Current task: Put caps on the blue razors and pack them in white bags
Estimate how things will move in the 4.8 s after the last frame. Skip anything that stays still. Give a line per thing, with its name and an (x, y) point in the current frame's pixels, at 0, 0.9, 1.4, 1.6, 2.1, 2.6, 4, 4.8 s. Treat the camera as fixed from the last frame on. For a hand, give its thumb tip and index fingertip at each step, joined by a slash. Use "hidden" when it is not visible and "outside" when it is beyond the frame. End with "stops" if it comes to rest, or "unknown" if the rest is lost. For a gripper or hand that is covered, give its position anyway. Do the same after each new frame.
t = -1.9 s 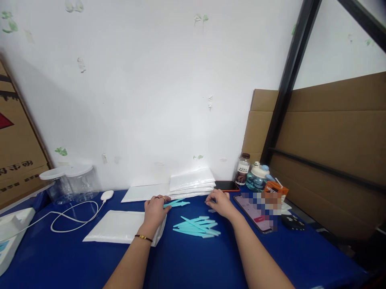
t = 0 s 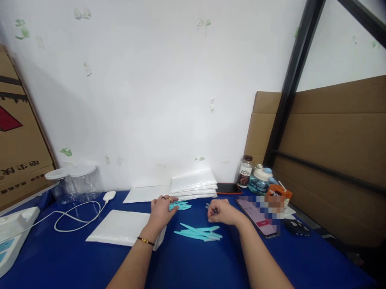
blue razor: hidden hidden hidden (194, 239) (194, 239) (194, 239) (184, 203) (190, 209)
left hand: (177, 206)/(178, 200) (187, 212)/(184, 214) (185, 215)/(183, 212) (193, 231)/(192, 229) (174, 203)/(175, 204) (194, 227)/(193, 228) (182, 206)/(180, 208) (187, 208)/(187, 214)
right hand: (210, 221)/(210, 218) (208, 210)/(209, 210) (212, 237)/(211, 229) (208, 232)/(208, 230) (214, 209)/(215, 207) (210, 230)/(210, 227) (216, 199)/(214, 200) (205, 202)/(204, 200)

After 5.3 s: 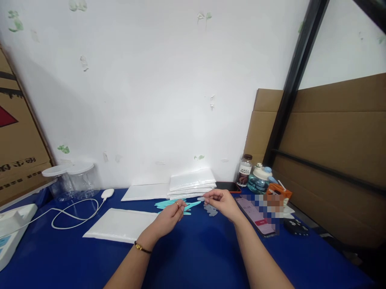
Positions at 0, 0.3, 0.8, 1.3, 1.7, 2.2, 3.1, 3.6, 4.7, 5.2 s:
blue razor: (187, 207) (187, 206) (190, 212) (187, 237) stops
blue razor: hidden hidden hidden hidden hidden (181, 212) (186, 207) (187, 226) stops
blue razor: hidden hidden hidden hidden hidden hidden hidden hidden (186, 208) (190, 226)
left hand: (184, 206)/(186, 211) (184, 206)/(185, 209) (187, 211)/(187, 217) (180, 218)/(183, 216) (178, 215)/(181, 212) (179, 211)/(179, 212) (182, 205)/(182, 207) (185, 214)/(186, 213) (181, 207)/(181, 210) (178, 214)/(179, 210)
right hand: (205, 200)/(204, 198) (207, 198)/(205, 196) (202, 211)/(200, 208) (221, 216)/(216, 213) (212, 213)/(210, 213) (204, 209)/(204, 207) (197, 206)/(198, 205) (216, 207)/(213, 206) (203, 208)/(202, 209) (207, 206)/(205, 206)

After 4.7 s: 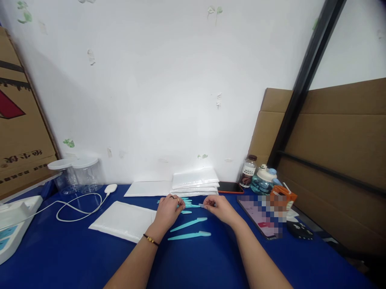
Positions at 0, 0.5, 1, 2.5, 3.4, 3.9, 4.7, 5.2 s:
blue razor: (189, 206) (193, 225) (193, 225) (193, 225) (193, 225) (193, 225) (193, 225) hidden
blue razor: hidden hidden hidden (181, 206) (185, 211) (187, 213) (187, 213) hidden
left hand: (184, 205)/(184, 208) (180, 212)/(182, 208) (180, 218)/(179, 217) (179, 211)/(181, 208) (176, 211)/(177, 212) (172, 205)/(174, 200) (179, 210)/(180, 212) (183, 213)/(184, 216)
right hand: (206, 207)/(204, 208) (210, 205)/(207, 205) (206, 207)/(205, 208) (208, 204)/(205, 206) (202, 211)/(199, 212) (218, 202)/(214, 202) (206, 209)/(206, 211) (202, 212)/(200, 213)

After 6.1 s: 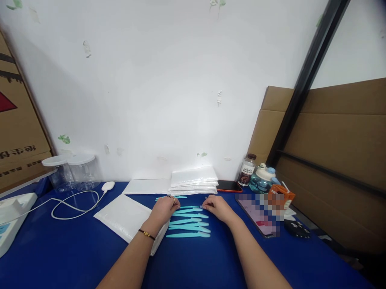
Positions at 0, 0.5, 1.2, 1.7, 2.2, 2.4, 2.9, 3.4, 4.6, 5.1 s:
blue razor: hidden hidden hidden hidden (177, 196) (177, 196) (177, 196) (177, 196) (181, 204) (182, 203)
left hand: (177, 206)/(178, 210) (176, 206)/(178, 210) (174, 201)/(176, 199) (171, 202)/(173, 197) (172, 204)/(173, 204) (173, 204)/(172, 206) (181, 206)/(180, 206) (174, 202)/(175, 197) (168, 204)/(169, 207) (170, 204)/(170, 206)
right hand: (205, 206)/(202, 208) (205, 206)/(202, 208) (211, 197)/(208, 199) (207, 204)/(206, 203) (206, 207)/(204, 206) (205, 204)/(203, 205) (199, 207)/(197, 208) (219, 197)/(217, 197) (203, 201)/(202, 204) (203, 200)/(201, 203)

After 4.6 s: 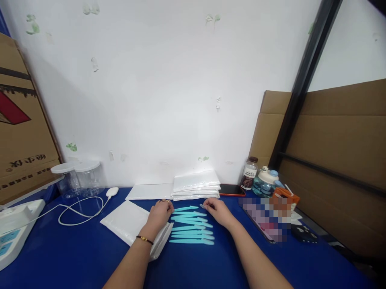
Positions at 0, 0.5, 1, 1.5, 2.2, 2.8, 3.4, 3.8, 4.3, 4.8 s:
white padded bag: (134, 226) (134, 226) (134, 226) (134, 226) (134, 226) (134, 226) (140, 227) (145, 226) (152, 228) (176, 220)
bunch of blue razors: (192, 227) (192, 227) (192, 228) (201, 224) (207, 204) (207, 210) (220, 208) (216, 208) (217, 204) (224, 199)
left hand: (171, 209)/(172, 212) (173, 209)/(173, 211) (185, 216)/(184, 208) (196, 241)/(196, 220) (203, 215)/(203, 206) unknown
right hand: (206, 206)/(205, 208) (206, 205)/(204, 207) (206, 211)/(203, 213) (208, 202)/(205, 200) (214, 189)/(208, 185) (200, 219)/(197, 193) (220, 188)/(222, 195) (218, 188)/(220, 192) (220, 187)/(223, 193) (226, 184)/(226, 191)

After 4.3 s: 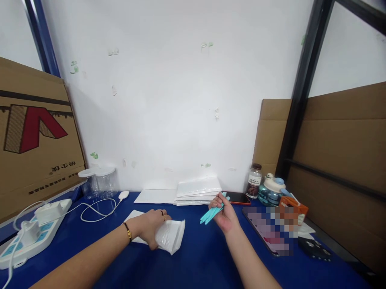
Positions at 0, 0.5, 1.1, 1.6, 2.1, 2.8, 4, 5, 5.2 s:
white padded bag: (157, 231) (179, 225) (191, 228) (189, 218) (194, 255) (194, 246) (201, 195) (200, 189) (198, 190)
white padded bag: (156, 197) (156, 197) (156, 197) (156, 197) (156, 197) (156, 197) (155, 197) (162, 234) (163, 233)
left hand: (154, 253)/(172, 224) (185, 234)/(192, 214) (191, 216)/(196, 195) (175, 202)/(189, 189) outside/(183, 272) outside/(191, 284) (161, 202)/(164, 198) (178, 255)/(182, 215) (176, 247)/(177, 217)
right hand: (218, 193)/(221, 199) (220, 190)/(221, 196) (182, 188)/(182, 190) (192, 199)/(195, 194) outside (190, 286)/outside (219, 186)/(221, 188) (214, 188)/(220, 194) (210, 189)/(211, 198)

